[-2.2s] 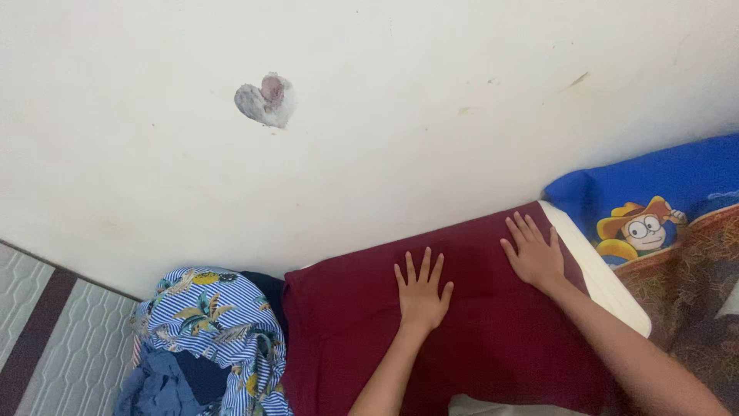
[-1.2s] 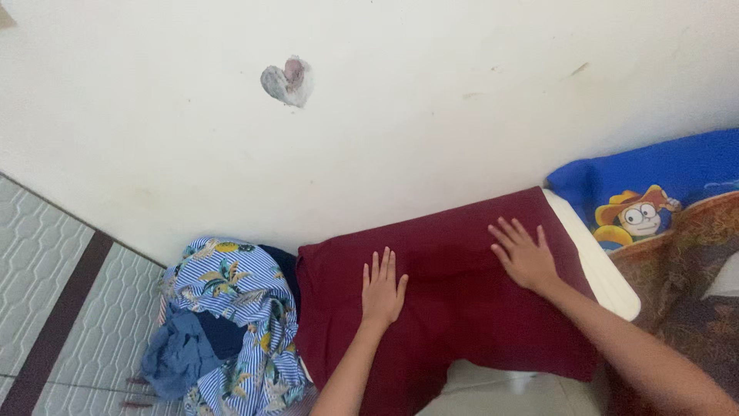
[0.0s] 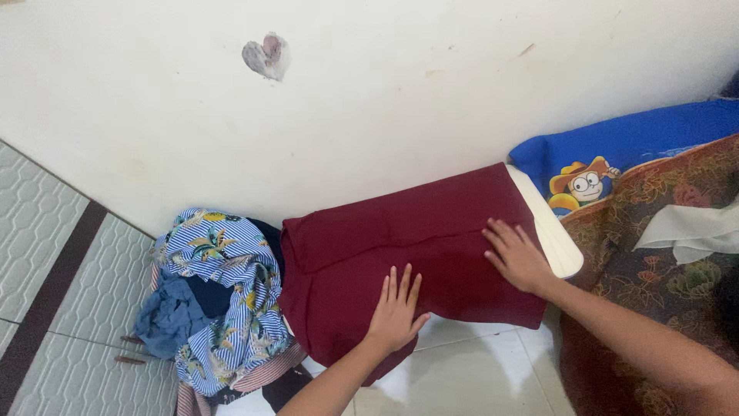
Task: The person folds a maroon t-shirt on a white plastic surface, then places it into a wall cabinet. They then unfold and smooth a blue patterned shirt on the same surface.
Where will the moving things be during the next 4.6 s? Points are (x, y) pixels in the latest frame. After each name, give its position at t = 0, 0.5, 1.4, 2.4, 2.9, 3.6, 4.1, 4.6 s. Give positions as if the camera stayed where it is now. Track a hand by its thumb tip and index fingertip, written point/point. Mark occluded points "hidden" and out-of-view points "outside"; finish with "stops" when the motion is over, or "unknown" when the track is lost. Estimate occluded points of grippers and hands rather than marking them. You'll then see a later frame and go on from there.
maroon t-shirt: (404, 260) (409, 261) (406, 262) (397, 257) (399, 259) (416, 260) (417, 271) (414, 272)
left hand: (429, 314)/(416, 276) (427, 312)/(428, 282) (398, 279)/(397, 277) (484, 304)/(481, 261) (480, 297)/(476, 257) (446, 317)/(462, 284) (428, 345)/(436, 322) (424, 330)/(426, 321)
right hand: (485, 254)/(485, 228) (478, 304)/(468, 293) (471, 242)/(471, 236) (519, 269)/(524, 279) (491, 271)/(488, 268) (559, 288)/(547, 285) (570, 313)/(563, 298) (567, 324)/(565, 305)

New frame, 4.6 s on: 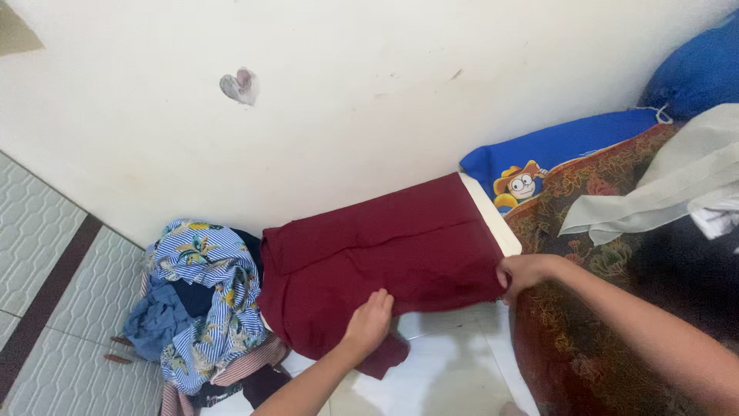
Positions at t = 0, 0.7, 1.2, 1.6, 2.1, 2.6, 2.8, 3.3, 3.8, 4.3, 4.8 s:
maroon t-shirt: (376, 261) (368, 247) (361, 246) (359, 247) (359, 245) (360, 248) (359, 248) (359, 247) (361, 248) (365, 242) (367, 229)
left hand: (385, 312)/(387, 304) (370, 218)/(368, 221) (370, 215)/(366, 217) (372, 218)/(367, 219) (371, 227)/(372, 213) (396, 238)/(390, 220) (382, 232)/(374, 215) (362, 217)/(359, 221) (363, 221)/(360, 223) (362, 213)/(359, 218) (301, 249)/(303, 246)
right hand: (509, 304)/(509, 288) (465, 187)/(467, 185) (456, 189)/(464, 192) (453, 191)/(461, 195) (431, 193)/(440, 184) (430, 214)/(433, 195) (440, 208)/(437, 190) (438, 192)/(441, 187) (402, 226)/(401, 210) (423, 212)/(417, 194) (367, 238)/(350, 229)

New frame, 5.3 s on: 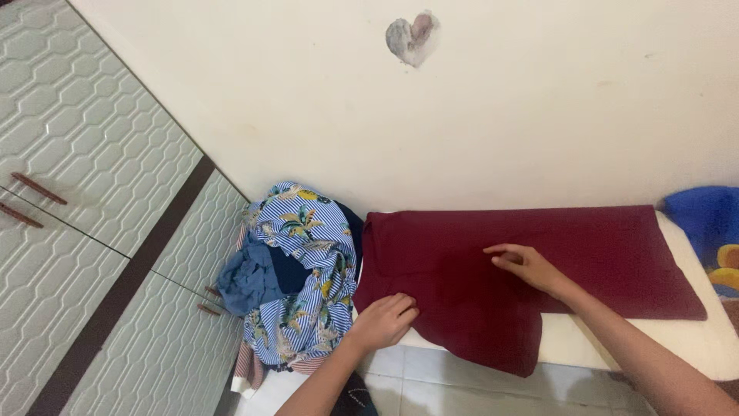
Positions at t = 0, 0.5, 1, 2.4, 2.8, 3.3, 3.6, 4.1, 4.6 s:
maroon t-shirt: (510, 270) (520, 260) (524, 261) (516, 262) (516, 262) (517, 262) (519, 262) stops
left hand: (410, 323)/(415, 309) (380, 255)/(380, 246) (368, 262)/(364, 258) (389, 251)/(378, 245) (392, 242)/(380, 232) (401, 253)/(394, 228) (389, 247)/(385, 223) (388, 259)/(377, 237) (374, 259)/(362, 260)
right hand: (495, 262)/(487, 253) (486, 251)/(482, 243) (472, 257)/(471, 245) (479, 249)/(477, 235) (472, 251)/(465, 241) (470, 253)/(468, 230) (467, 251)/(474, 227) (440, 274)/(433, 249) (439, 273)/(434, 247)

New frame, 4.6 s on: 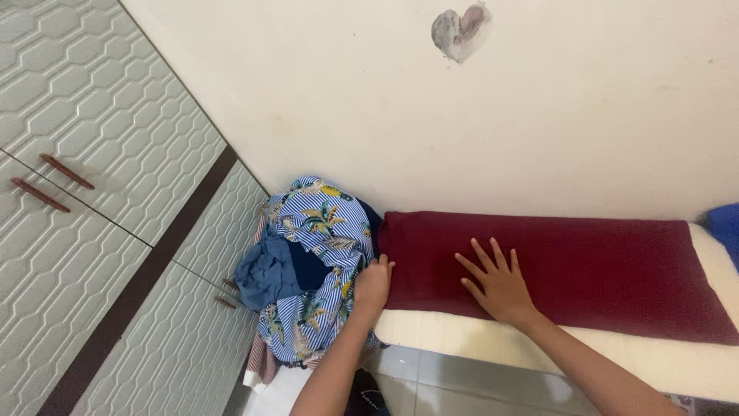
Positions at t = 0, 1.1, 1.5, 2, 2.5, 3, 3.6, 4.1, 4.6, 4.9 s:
maroon t-shirt: (552, 273) (549, 272) (548, 272) (549, 277) (537, 276) (529, 282) (521, 293) (520, 298) (510, 304) (496, 301)
left hand: (394, 263)/(382, 263) (389, 238)/(381, 240) (453, 268)/(441, 241) (415, 261)/(393, 240) (489, 282)/(478, 251) (503, 284)/(489, 254) (605, 312)/(585, 274) (630, 329)/(608, 290) (584, 269)/(584, 271) (544, 267)/(526, 271)
right hand: (463, 282)/(458, 255) (462, 284)/(458, 256) (469, 275)/(470, 244) (487, 275)/(492, 248) (509, 275)/(516, 250) (626, 282)/(637, 257) (639, 287)/(685, 271) (661, 278)/(671, 276) (576, 274)/(581, 264) (544, 280)/(535, 269)

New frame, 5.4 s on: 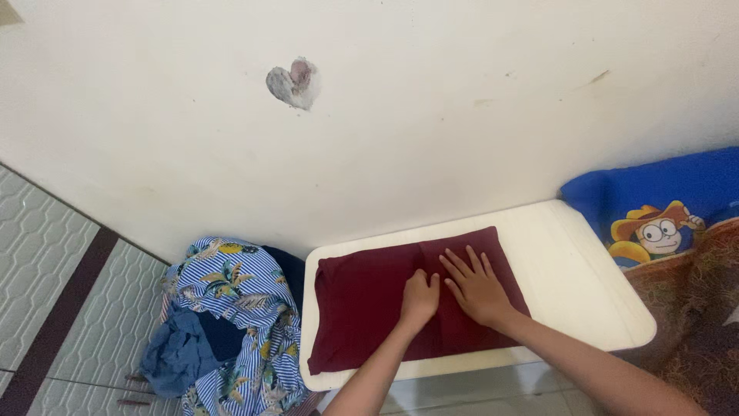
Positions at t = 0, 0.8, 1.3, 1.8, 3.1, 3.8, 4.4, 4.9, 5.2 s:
maroon t-shirt: (416, 300) (413, 301) (418, 302) (417, 299) (416, 300) (410, 298) (414, 295) (459, 295) (446, 300)
left hand: (434, 276)/(428, 281) (441, 282)/(425, 259) (439, 259)/(430, 236) (435, 255)/(429, 228) (427, 276)/(417, 255) (426, 275)/(416, 254) (444, 280)/(417, 261) (472, 268)/(471, 255) (438, 253)/(470, 249)
right hand: (446, 282)/(443, 255) (457, 278)/(456, 252) (425, 322)/(446, 282) (439, 302)/(445, 280) (455, 256)/(460, 234) (469, 295)/(477, 261) (480, 270)/(481, 268) (483, 250)/(475, 235) (451, 255)/(457, 229)

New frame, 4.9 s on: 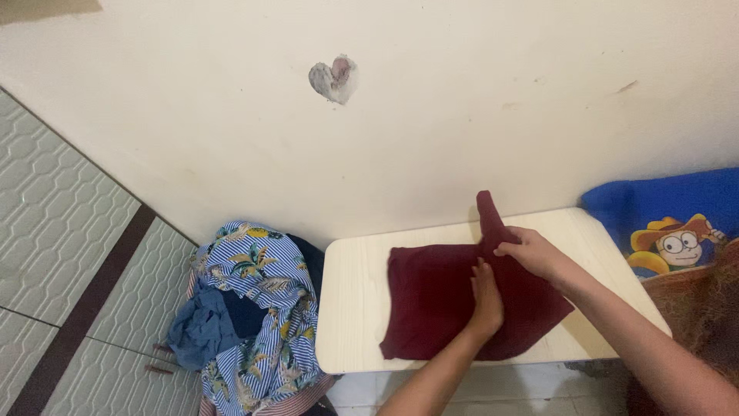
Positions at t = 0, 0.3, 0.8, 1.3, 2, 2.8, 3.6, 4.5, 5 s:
maroon t-shirt: (471, 294) (459, 297) (449, 296) (446, 295) (445, 297) (447, 304) (448, 299) (447, 258) (437, 251)
left hand: (486, 267)/(485, 256) (454, 250)/(484, 250) (410, 257)/(419, 264) (406, 262)/(401, 267) (439, 280)/(422, 258) (430, 293)/(406, 271) (406, 277)/(390, 258) (399, 243)/(393, 227) (399, 280)/(406, 266)
right hand: (498, 250)/(490, 236) (466, 253)/(473, 229) (426, 297)/(421, 276) (427, 308)/(422, 277) (453, 265)/(456, 245) (440, 280)/(430, 254) (460, 255)/(456, 237) (474, 221)/(470, 210) (489, 267)/(483, 258)

